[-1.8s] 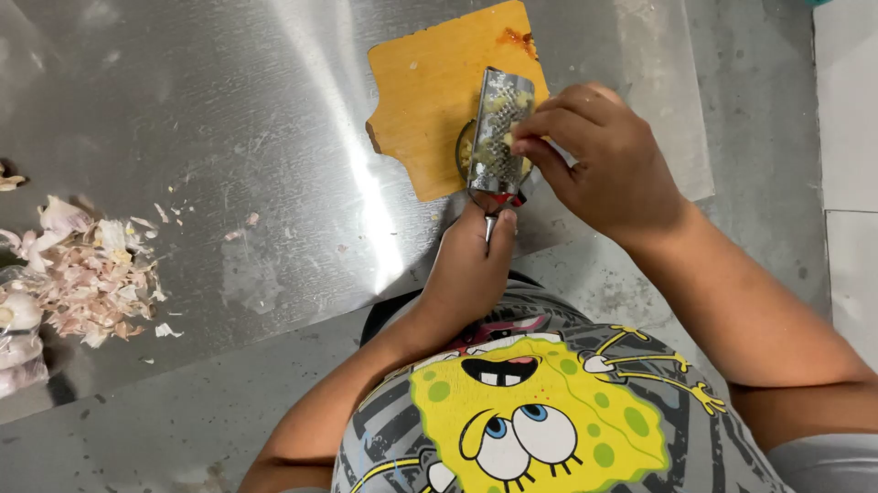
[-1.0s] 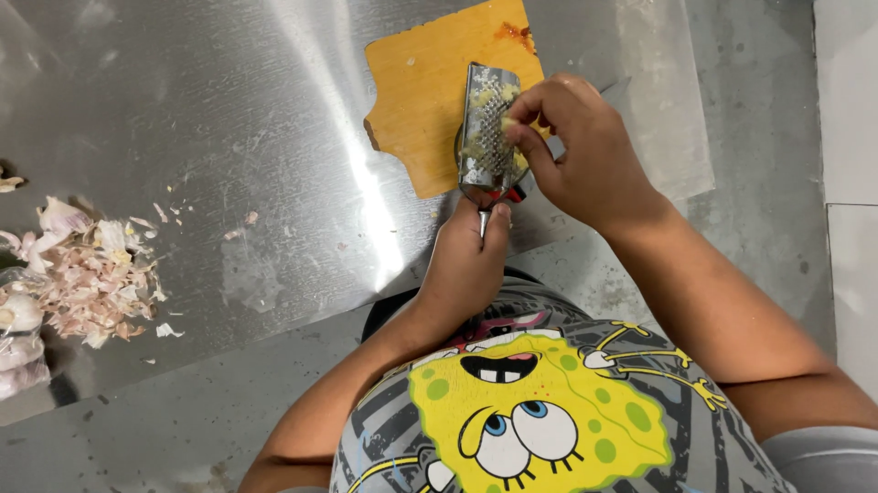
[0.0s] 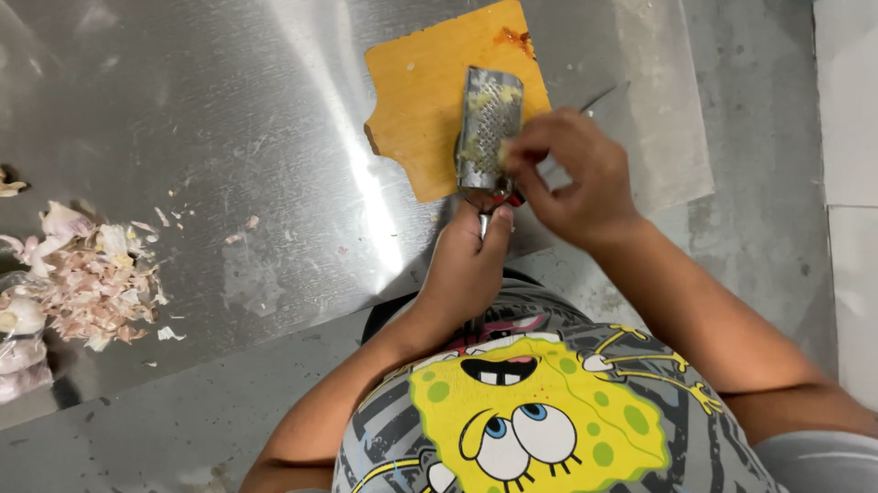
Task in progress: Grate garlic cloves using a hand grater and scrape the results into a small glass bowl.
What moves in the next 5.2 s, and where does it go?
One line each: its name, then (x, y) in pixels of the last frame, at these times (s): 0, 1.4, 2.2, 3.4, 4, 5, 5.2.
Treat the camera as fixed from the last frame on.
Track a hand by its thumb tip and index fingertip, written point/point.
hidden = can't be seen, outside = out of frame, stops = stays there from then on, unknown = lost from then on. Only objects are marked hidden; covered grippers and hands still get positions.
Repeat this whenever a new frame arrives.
metal hand grater: (490, 134) (484, 139) (471, 136) (486, 145) stops
peeled garlic clove: (505, 152) (487, 149) (479, 133) (475, 149) (492, 136) (504, 145) (506, 141)
left hand: (505, 212)/(509, 200) (502, 214)/(503, 206) (493, 210)/(491, 211) (501, 222)/(504, 212) (501, 219)/(506, 218) stops
right hand: (512, 159)/(516, 148) (494, 153)/(495, 147) (482, 140)/(488, 127) (489, 148)/(489, 137) (501, 129)/(508, 131) (516, 139)/(520, 140) (514, 135)/(521, 140)

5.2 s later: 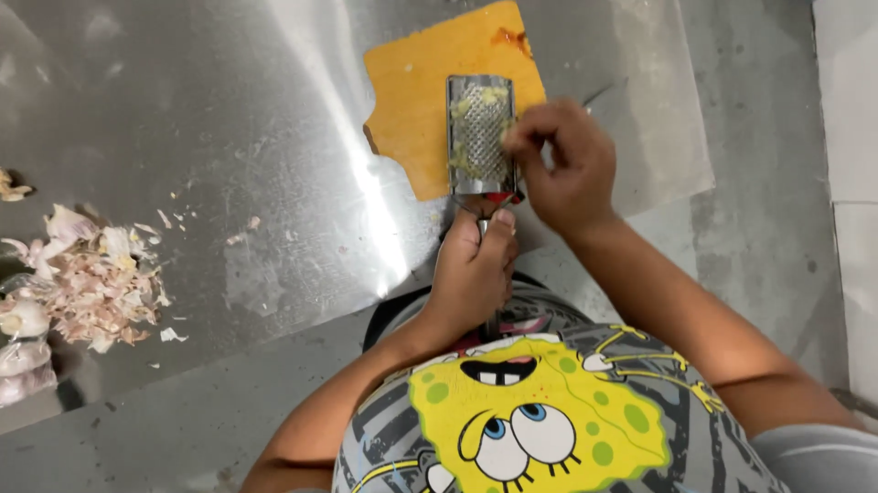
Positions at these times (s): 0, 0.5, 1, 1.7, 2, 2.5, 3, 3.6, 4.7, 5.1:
metal hand grater: (481, 140) (498, 147) (498, 145) (494, 144) (494, 144) (490, 142) (484, 139) (485, 137) (487, 136) (497, 142)
peeled garlic clove: (508, 138) (503, 124) (499, 155) (498, 121) (475, 157) (485, 159) (496, 152) (488, 154) (474, 152) (474, 166)
right hand: (516, 132)/(522, 137) (521, 121)/(529, 130) (505, 155)/(509, 148) (502, 120)/(517, 125) (481, 158)/(489, 151) (489, 155)/(497, 151) (501, 149)/(505, 142) (494, 148)/(498, 145) (493, 137)/(504, 137) (487, 176)/(490, 155)

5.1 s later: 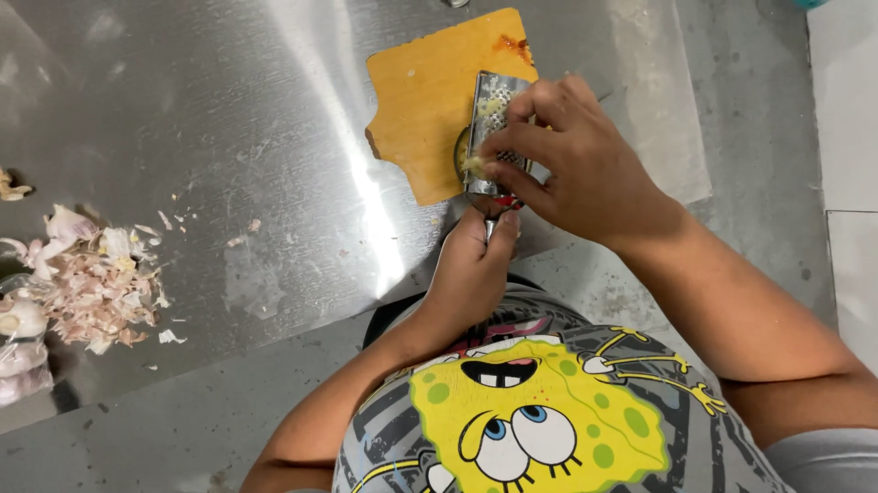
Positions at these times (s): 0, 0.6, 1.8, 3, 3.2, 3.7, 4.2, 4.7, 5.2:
metal hand grater: (498, 141) (491, 123) (499, 131) (514, 128) stops
peeled garlic clove: (475, 164) (509, 160) (523, 136) (536, 133) (533, 134) (532, 135) (528, 146) (533, 130) (527, 146)
left hand: (513, 218)/(513, 210) (507, 201)/(508, 202) (515, 205)/(513, 216) stops
right hand: (487, 174)/(491, 152) (498, 182)/(511, 154) (529, 138)/(529, 125) (547, 128)/(546, 121) (537, 138)/(547, 128) (536, 140)/(548, 132) (529, 158)/(542, 137) (539, 148)/(543, 132) (525, 154)/(557, 160)

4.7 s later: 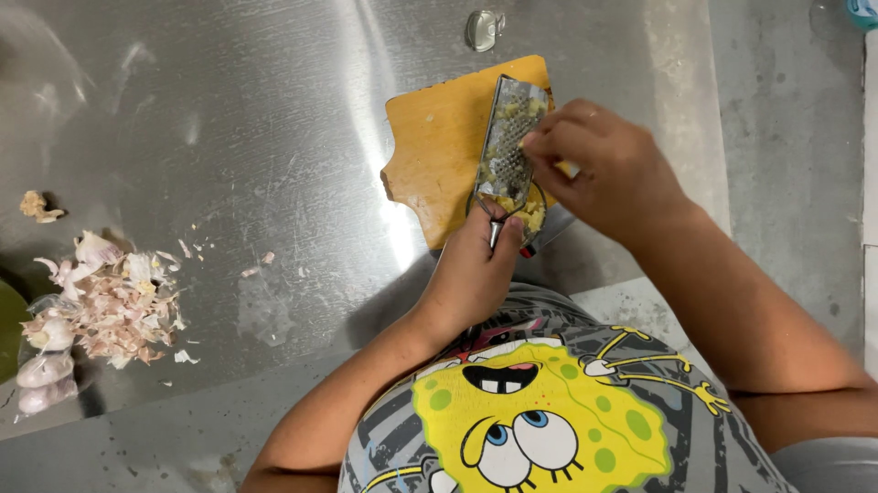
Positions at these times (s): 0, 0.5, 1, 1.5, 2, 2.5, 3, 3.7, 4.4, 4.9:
metal hand grater: (512, 145) (511, 143) (501, 140) (499, 136) (501, 137) (497, 136) (499, 134) (501, 136) (491, 131) (513, 139)
peeled garlic clove: (525, 145) (520, 160) (523, 149) (523, 137) (541, 124) (508, 158) (507, 149) (499, 141) (507, 121) (526, 136)
left hand: (517, 220)/(514, 225) (518, 218)/(514, 223) (513, 215)/(513, 220) (513, 213)/(511, 220) (511, 214)/(509, 221) (505, 210)/(499, 209) (510, 208)/(507, 210) (512, 211)/(507, 213) (503, 208)/(497, 206) (515, 225)/(511, 230)
right hand: (532, 162)/(535, 148) (518, 167)/(548, 173) (526, 156)/(540, 156) (531, 148)/(540, 143) (550, 136)/(558, 124) (533, 176)/(518, 165) (515, 162)/(519, 148) (517, 137)/(510, 135) (517, 144)/(520, 141) (538, 145)/(536, 127)

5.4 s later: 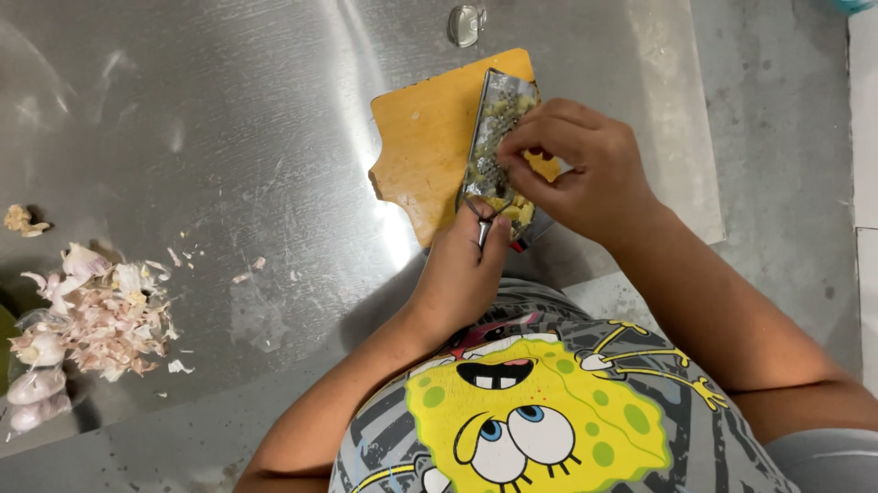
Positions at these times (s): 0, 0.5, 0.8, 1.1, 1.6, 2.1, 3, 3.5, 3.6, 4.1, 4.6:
metal hand grater: (499, 141) (495, 138) (494, 140) (490, 139) (488, 135) (488, 128) (479, 128) (491, 137) (490, 139) (481, 137) (480, 134)
peeled garlic clove: (502, 153) (510, 137) (508, 140) (501, 159) (517, 145) (513, 154) (508, 145) (492, 156) (505, 133) (503, 118) (491, 133)
right hand: (506, 162)/(509, 150) (521, 145)/(520, 129) (518, 152)/(518, 138) (511, 171)/(510, 157) (525, 149)/(529, 139) (523, 163)/(529, 148) (512, 148)/(525, 133) (496, 163)/(505, 146) (506, 139)/(516, 123) (503, 134)/(517, 112) (487, 143)/(506, 107)

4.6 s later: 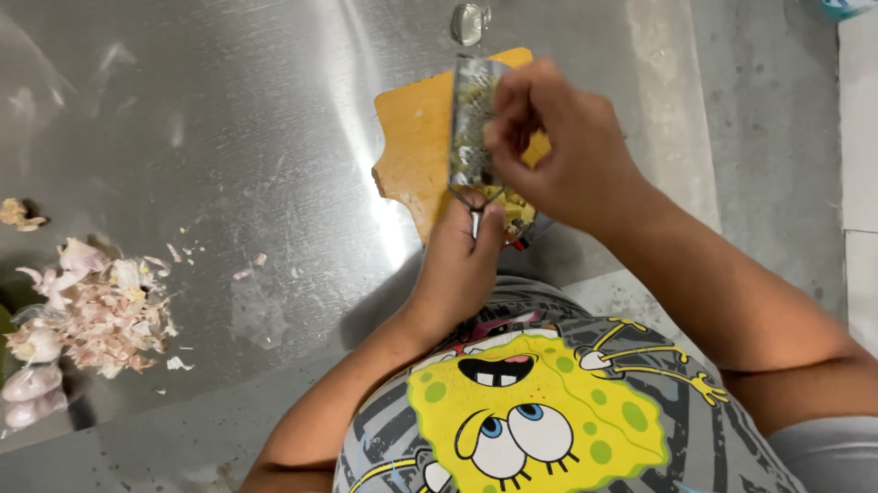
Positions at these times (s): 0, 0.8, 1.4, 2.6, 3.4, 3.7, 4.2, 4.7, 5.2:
metal hand grater: (479, 130) (483, 138) (482, 130) (485, 129) (490, 129) (487, 127) (485, 129) (498, 132) (499, 138)
peeled garlic clove: (491, 129) (486, 127) (495, 118) (497, 157) (502, 140) (496, 143) (495, 151) (519, 144) (518, 139)
right hand: (487, 139)/(506, 103) (491, 135)/(509, 113) (501, 122)/(538, 102) (507, 160)/(509, 153) (511, 146)/(530, 140) (504, 150)/(510, 136) (506, 151)/(510, 148) (522, 162)/(531, 57) (518, 139)/(521, 87)

